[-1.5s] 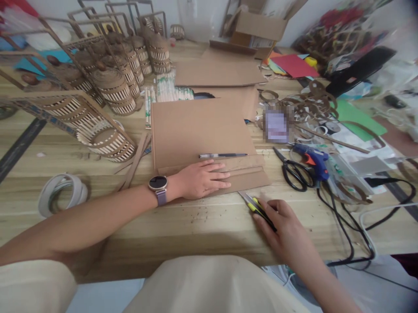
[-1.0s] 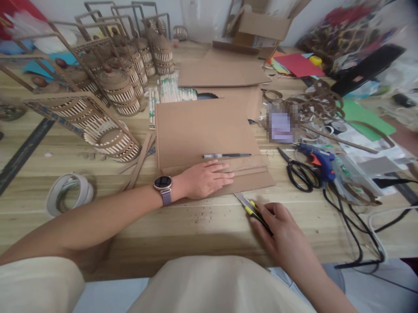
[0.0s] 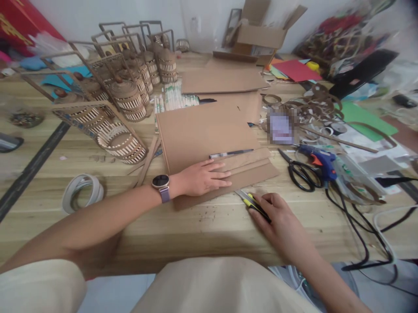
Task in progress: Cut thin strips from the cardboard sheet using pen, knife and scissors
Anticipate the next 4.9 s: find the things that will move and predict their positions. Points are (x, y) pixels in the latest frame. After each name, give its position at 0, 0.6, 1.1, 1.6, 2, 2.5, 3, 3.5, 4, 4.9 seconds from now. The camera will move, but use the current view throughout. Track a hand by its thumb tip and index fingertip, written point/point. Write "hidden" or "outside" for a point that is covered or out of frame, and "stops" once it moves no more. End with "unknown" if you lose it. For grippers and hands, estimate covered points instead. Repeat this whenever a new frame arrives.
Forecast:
yellow and black utility knife: (254, 206) (250, 209) (241, 209) (231, 215) (241, 224) (259, 214) (263, 212) (270, 209) (259, 206) (218, 216)
right hand: (249, 207)/(247, 195) (247, 211)/(243, 199) (239, 213)/(233, 202) (230, 219)/(221, 207) (243, 228)/(231, 213) (257, 218)/(251, 204) (261, 215)/(257, 203) (267, 212)/(263, 201) (256, 208)/(251, 199) (217, 220)/(211, 207)

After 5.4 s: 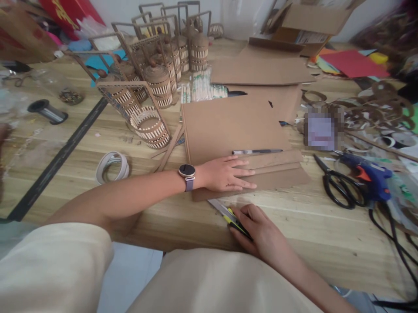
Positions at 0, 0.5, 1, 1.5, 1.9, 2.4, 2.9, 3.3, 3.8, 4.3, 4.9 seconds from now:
yellow and black utility knife: (234, 221) (224, 217) (222, 219) (218, 219) (216, 222) (236, 232) (247, 217) (257, 204) (261, 200) stops
thin cardboard strip with tape patch: hidden hidden hidden hidden (220, 202) (235, 198) (299, 145) (285, 148) (244, 98) (247, 89) (245, 128)
large brown cardboard sheet: (236, 142) (236, 142) (236, 142) (236, 142) (236, 142) (238, 131) (243, 136) stops
left hand: (240, 189)/(253, 188) (240, 189)/(254, 187) (240, 189)/(254, 187) (240, 189)/(254, 187) (235, 195)/(254, 183) (224, 177)/(237, 172) unknown
right hand: (233, 222)/(224, 209) (226, 221)/(220, 212) (224, 222)/(219, 215) (222, 224)/(216, 213) (223, 233)/(220, 212) (274, 195)/(272, 199) (292, 152)/(290, 158) (284, 154)/(279, 159) (276, 165)/(271, 164) (267, 174)/(260, 171) (251, 191)/(250, 191)

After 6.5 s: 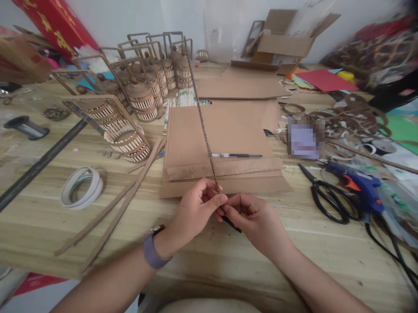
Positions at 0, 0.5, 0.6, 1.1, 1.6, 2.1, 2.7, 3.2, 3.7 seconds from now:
thin cardboard strip with tape patch: (203, 130) (205, 134) (206, 133) (210, 141) (205, 143) (204, 135) (210, 125) (228, 139) (240, 142)
left hand: (232, 195)/(220, 192) (231, 193)/(220, 193) (231, 193)/(221, 193) (230, 192)/(223, 192) (229, 192)/(218, 192) (230, 194)/(219, 193) (229, 199)/(220, 197) (232, 200)/(229, 193) (225, 207)/(232, 196)

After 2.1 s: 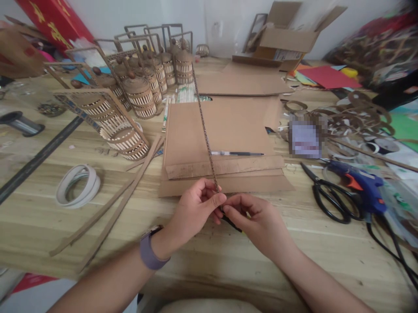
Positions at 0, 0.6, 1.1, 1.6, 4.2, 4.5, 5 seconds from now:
thin cardboard strip with tape patch: (204, 132) (210, 122) (229, 137) (241, 139) (257, 130) (241, 153) (239, 156)
left hand: (231, 193)/(219, 192) (230, 198)/(221, 196) (232, 199)/(229, 192) (225, 207)/(233, 195) (231, 192)/(223, 197) (235, 196)/(227, 204) (240, 201)/(233, 211)
right hand: (224, 206)/(223, 216) (228, 208)/(225, 217) (228, 209)/(229, 220) (230, 208)/(230, 215) (245, 208)/(236, 193) (235, 201)/(225, 194) (236, 206)/(230, 205)

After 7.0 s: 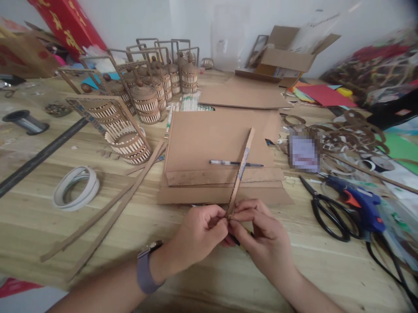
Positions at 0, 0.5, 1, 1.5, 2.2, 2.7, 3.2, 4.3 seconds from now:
thin cardboard strip with tape patch: (241, 170) (241, 170) (244, 171) (248, 174) (247, 173) (249, 173) (230, 168) (224, 166)
left hand: (232, 225)/(230, 229) (233, 225)/(231, 227) (234, 226)/(231, 225) (229, 228)/(230, 231) (237, 224)/(235, 225) (236, 211)/(238, 222) (231, 221)/(229, 230) (235, 221)/(236, 229)
right hand: (232, 218)/(231, 225) (231, 216)/(229, 221) (231, 215)/(228, 220) (231, 219)/(227, 224) (247, 203)/(245, 211) (257, 203)/(264, 210) (235, 224)/(232, 226) (237, 219)/(235, 225)

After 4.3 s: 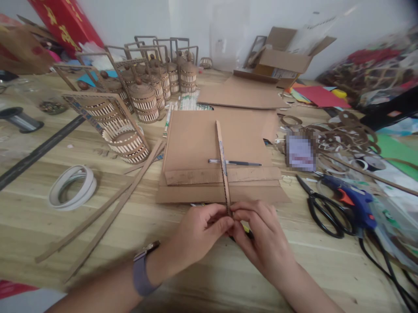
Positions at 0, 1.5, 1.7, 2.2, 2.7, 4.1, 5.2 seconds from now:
thin cardboard strip with tape patch: (223, 165) (244, 172) (243, 171) (245, 173) (246, 173) (247, 183) (243, 183)
left hand: (234, 219)/(235, 228) (237, 219)/(236, 229) (241, 219)/(237, 223) (237, 216)/(236, 228) (244, 221)/(239, 230) (243, 221)/(239, 236) (238, 221)/(236, 235)
right hand: (237, 218)/(234, 223) (245, 213)/(242, 219) (239, 218)/(235, 221) (242, 216)/(238, 219) (236, 221)/(233, 223) (241, 223)/(239, 227) (243, 219)/(237, 223)

